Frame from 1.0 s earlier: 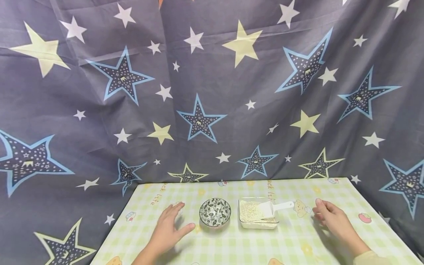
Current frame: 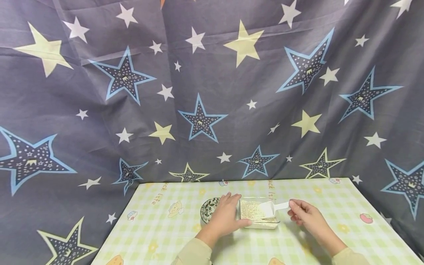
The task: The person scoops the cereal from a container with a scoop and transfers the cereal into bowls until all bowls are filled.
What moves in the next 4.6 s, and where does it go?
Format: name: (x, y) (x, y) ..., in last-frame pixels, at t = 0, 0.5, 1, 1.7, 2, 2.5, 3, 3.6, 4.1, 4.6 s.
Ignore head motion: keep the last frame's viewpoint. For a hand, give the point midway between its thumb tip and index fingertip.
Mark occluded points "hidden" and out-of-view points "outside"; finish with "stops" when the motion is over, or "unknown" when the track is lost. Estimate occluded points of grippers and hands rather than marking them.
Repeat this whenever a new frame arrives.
white plastic scoop: (270, 209) (271, 209) (271, 209) (273, 210) (272, 211) (275, 208) (274, 205) (273, 202) (270, 195) (255, 191)
left hand: (240, 207) (244, 208) (244, 207) (245, 209) (244, 208) (243, 207) (244, 208) (240, 210) (201, 207) (202, 210)
right hand: (283, 200) (280, 200) (279, 200) (279, 203) (279, 204) (286, 202) (289, 202) (287, 200) (283, 193) (268, 188)

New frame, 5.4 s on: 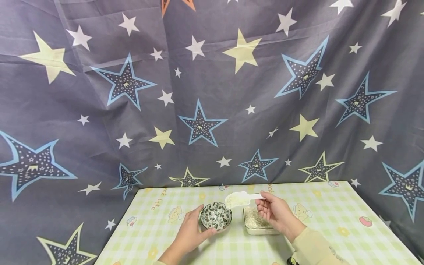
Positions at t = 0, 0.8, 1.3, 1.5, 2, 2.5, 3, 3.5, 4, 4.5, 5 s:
white plastic scoop: (240, 199) (234, 204) (232, 206) (231, 205) (231, 202) (225, 205) (226, 210) (249, 199) (280, 203) (280, 206) (277, 209)
left hand: (204, 216) (205, 216) (205, 216) (206, 215) (206, 216) (206, 215) (206, 215) (207, 215) (241, 209) (249, 213) (249, 212)
right hand: (254, 192) (246, 196) (241, 195) (240, 194) (237, 192) (227, 206) (229, 212) (256, 190) (287, 193) (281, 198) (278, 198)

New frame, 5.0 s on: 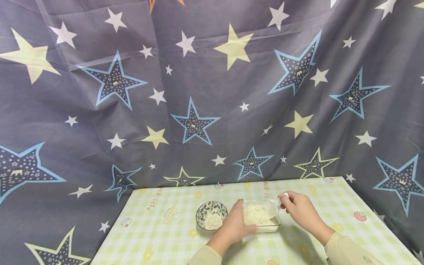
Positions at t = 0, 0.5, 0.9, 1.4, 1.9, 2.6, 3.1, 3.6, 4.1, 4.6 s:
white plastic scoop: (272, 208) (269, 211) (268, 212) (269, 212) (271, 205) (270, 203) (268, 197) (256, 193) (240, 194) (232, 197)
left hand: (244, 211) (243, 210) (243, 210) (243, 210) (243, 210) (243, 210) (236, 203) (204, 205) (198, 212) (199, 215)
right hand: (273, 196) (275, 201) (274, 205) (275, 206) (283, 202) (282, 200) (281, 195) (269, 190) (254, 188) (246, 189)

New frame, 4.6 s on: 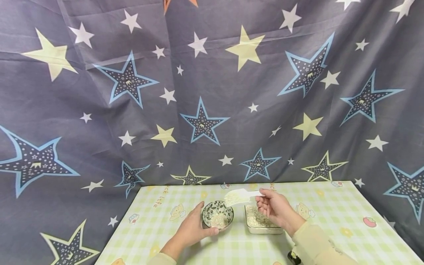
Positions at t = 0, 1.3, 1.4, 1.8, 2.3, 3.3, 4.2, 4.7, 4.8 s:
white plastic scoop: (239, 197) (232, 197) (232, 197) (231, 196) (230, 194) (229, 195) (225, 202) (244, 194) (250, 194)
right hand: (253, 189) (243, 188) (243, 187) (241, 186) (238, 184) (229, 191) (228, 204) (248, 194) (253, 194)

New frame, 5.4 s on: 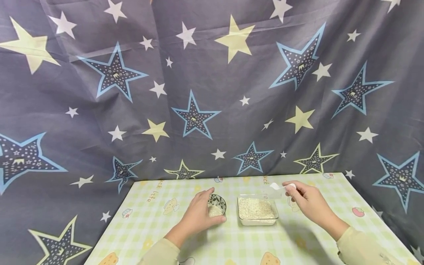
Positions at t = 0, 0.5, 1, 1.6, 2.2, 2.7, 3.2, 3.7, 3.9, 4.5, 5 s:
white plastic scoop: (276, 190) (277, 192) (275, 195) (271, 199) (268, 202) (266, 204) (265, 206) (266, 205) (266, 203) (266, 200) (269, 197)
left hand: (214, 201) (234, 201) (242, 204) stops
right hand: (278, 185) (280, 187) (276, 189) (273, 191) (271, 191) (272, 193) (271, 198) (274, 197) (274, 196) (277, 196) (280, 193)

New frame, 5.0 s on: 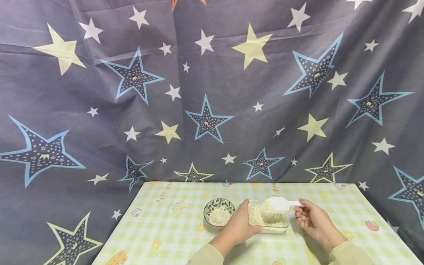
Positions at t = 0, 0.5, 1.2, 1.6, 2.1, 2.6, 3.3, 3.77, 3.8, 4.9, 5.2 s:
white plastic scoop: (280, 204) (278, 198) (251, 194) (239, 195) (230, 200) (228, 203) (228, 202) (232, 200) (233, 199) (280, 206) (280, 205)
left hand: (249, 211) (225, 203) (210, 211) stops
right hand: (291, 201) (290, 195) (264, 188) (251, 188) (240, 194) (237, 196) (232, 204) (237, 199) (239, 199) (284, 187) (284, 188)

